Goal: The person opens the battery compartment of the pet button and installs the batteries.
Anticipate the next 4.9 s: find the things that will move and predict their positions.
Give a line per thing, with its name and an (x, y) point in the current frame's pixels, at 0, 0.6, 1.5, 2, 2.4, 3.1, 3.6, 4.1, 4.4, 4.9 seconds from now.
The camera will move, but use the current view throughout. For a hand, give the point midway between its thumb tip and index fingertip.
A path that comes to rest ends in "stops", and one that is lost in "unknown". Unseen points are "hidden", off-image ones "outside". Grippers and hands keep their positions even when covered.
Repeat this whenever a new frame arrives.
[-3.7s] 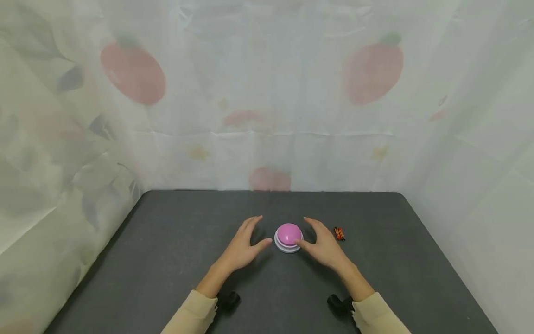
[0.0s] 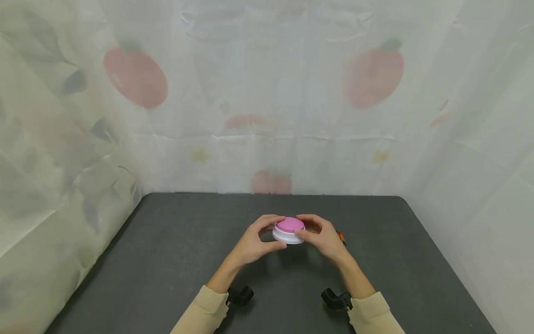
left hand: (280, 234) (275, 223) (280, 225) (286, 231) (287, 233) (286, 227) (286, 229) (284, 228) (284, 230) (278, 232)
right hand: (291, 226) (292, 225) (296, 222) (294, 226) (291, 227) (292, 225) (292, 226) (290, 227) (293, 225) (302, 222)

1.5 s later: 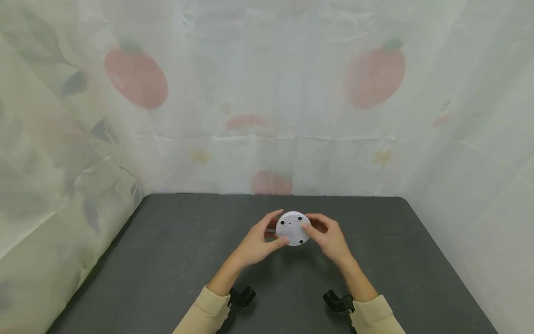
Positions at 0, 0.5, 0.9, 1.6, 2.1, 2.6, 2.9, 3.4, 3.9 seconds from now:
pink and white pet button: (293, 228) (293, 230) (291, 233) (290, 229) (290, 230) (289, 230) (287, 231) (282, 232) (280, 233)
white battery cover: (297, 225) (299, 226) (297, 230) (297, 225) (298, 225) (296, 224) (295, 224) (304, 224) (310, 225)
left hand: (281, 226) (286, 233) (288, 234) (286, 228) (287, 230) (285, 229) (284, 231) (278, 233) (276, 233)

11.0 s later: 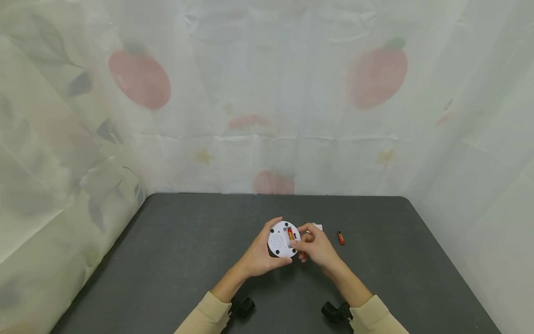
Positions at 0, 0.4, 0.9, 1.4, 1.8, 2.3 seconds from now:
right hand: (286, 240) (291, 241) (307, 243) (322, 239) (330, 238) (335, 238)

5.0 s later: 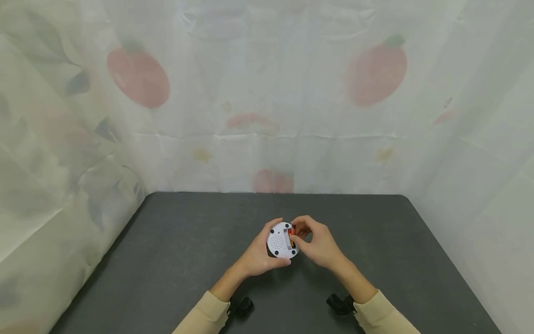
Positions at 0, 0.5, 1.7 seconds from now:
orange and black battery: (291, 232) (291, 235) (292, 245)

